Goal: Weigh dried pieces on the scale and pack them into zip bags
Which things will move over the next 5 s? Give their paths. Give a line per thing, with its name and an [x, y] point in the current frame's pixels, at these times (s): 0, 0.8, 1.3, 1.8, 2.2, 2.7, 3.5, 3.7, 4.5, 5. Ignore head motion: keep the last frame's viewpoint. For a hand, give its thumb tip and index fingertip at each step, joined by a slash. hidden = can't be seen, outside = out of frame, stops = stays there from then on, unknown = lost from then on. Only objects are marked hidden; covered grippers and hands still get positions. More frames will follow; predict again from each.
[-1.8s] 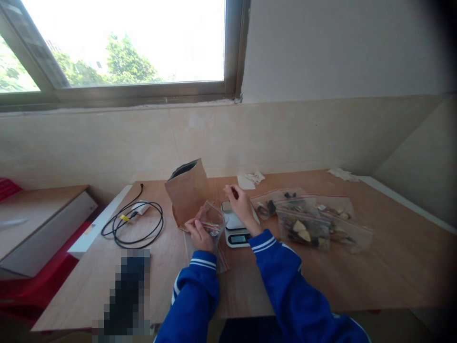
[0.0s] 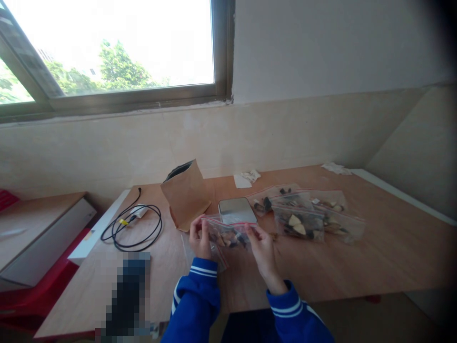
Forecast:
clear zip bag of mixed brown dried pieces: [228, 234] [237, 244] [240, 246] [243, 247] [244, 246] [241, 247] [243, 247] stops
left hand: [205, 222]/[203, 218] [213, 231]/[212, 228] [215, 236]/[213, 236] unknown
right hand: [246, 224]/[239, 226] [262, 231]/[256, 230] [266, 233]/[262, 231] [270, 233]/[262, 228] [268, 234]/[262, 232] [268, 232]/[261, 232] [263, 235]/[262, 233] [264, 236]/[262, 227] [261, 238]/[257, 236] [256, 243]/[253, 236]

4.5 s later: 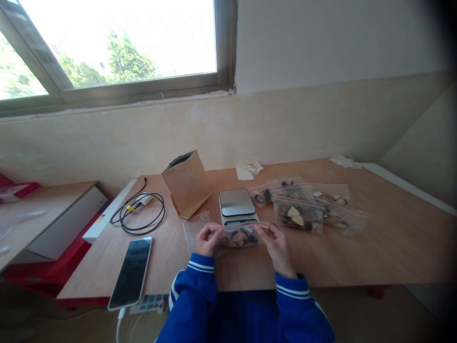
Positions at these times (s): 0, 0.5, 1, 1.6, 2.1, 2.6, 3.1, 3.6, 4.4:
left hand: [223, 230]/[221, 230] [226, 231]/[225, 230] [226, 232]/[225, 232] [228, 232]/[227, 232] [228, 232]/[228, 233] [231, 234]/[230, 234] [229, 233]/[226, 232] stops
right hand: [256, 226]/[254, 224] [251, 230]/[250, 225] [251, 230]/[250, 227] [246, 233]/[244, 228] [244, 231]/[246, 231] [241, 234]/[239, 234] [237, 232]/[238, 237] [238, 234]/[234, 233] [239, 230]/[236, 227]

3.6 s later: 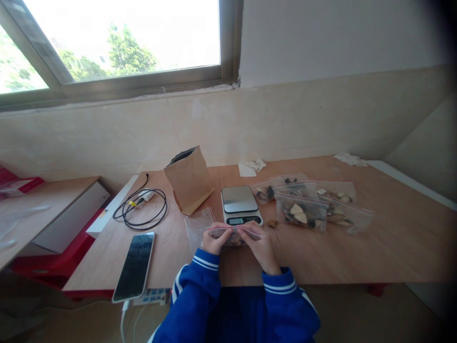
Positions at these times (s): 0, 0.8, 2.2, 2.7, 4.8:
clear zip bag of mixed brown dried pieces: [234, 235] [234, 235] [236, 236] [235, 238] [333, 233]
left hand: [232, 229]/[230, 229] [230, 226]/[229, 227] [229, 227]/[229, 227] [233, 231]/[233, 230] [206, 219]/[221, 224]
right hand: [240, 230]/[236, 229] [241, 226]/[238, 224] [242, 229]/[242, 230] [238, 231]/[237, 236] [346, 212]/[358, 206]

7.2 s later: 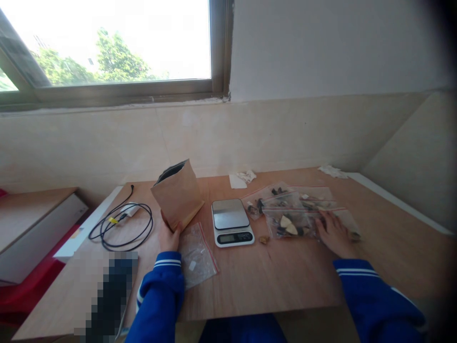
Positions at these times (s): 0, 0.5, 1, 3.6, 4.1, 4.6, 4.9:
brown paper pouch with red label: [178, 194] [178, 195] [179, 195] [199, 229] [201, 231] [199, 218] [193, 209]
left hand: [182, 223]/[166, 209] [182, 223]/[164, 210] [182, 223]/[165, 209] [168, 226]/[164, 217] [169, 224]/[169, 216] [179, 225]/[170, 214] [177, 228]/[174, 215]
right hand: [319, 221]/[320, 212] [298, 227]/[293, 217] [266, 246]/[254, 238] unknown

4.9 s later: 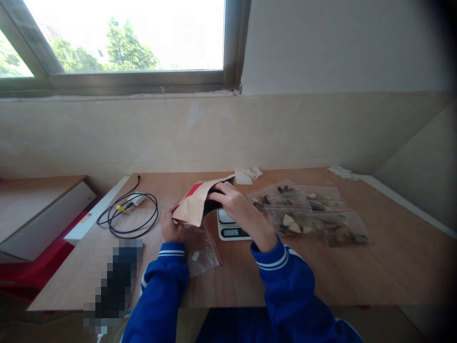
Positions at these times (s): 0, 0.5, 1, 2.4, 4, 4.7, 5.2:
brown paper pouch with red label: [198, 201] [191, 191] [187, 190] [190, 190] [210, 220] [207, 218] [201, 212]
handful of dark dried pieces: hidden [233, 189] [228, 206] [230, 210] hidden hidden hidden
left hand: [181, 218]/[179, 206] [184, 213]/[180, 205] [184, 212]/[176, 202] [184, 214]/[180, 209] [173, 216]/[174, 207] [172, 215]/[173, 207] [176, 214]/[173, 207]
right hand: [220, 200]/[199, 199] [241, 190]/[227, 189] [235, 206]/[226, 205] [237, 215]/[235, 206] unknown

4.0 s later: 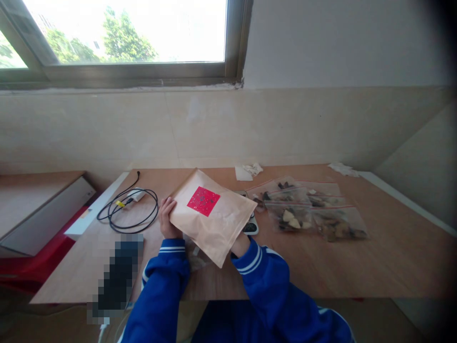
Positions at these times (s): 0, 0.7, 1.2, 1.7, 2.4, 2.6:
brown paper pouch with red label: [211, 215] [208, 214] [201, 208] [194, 193] stops

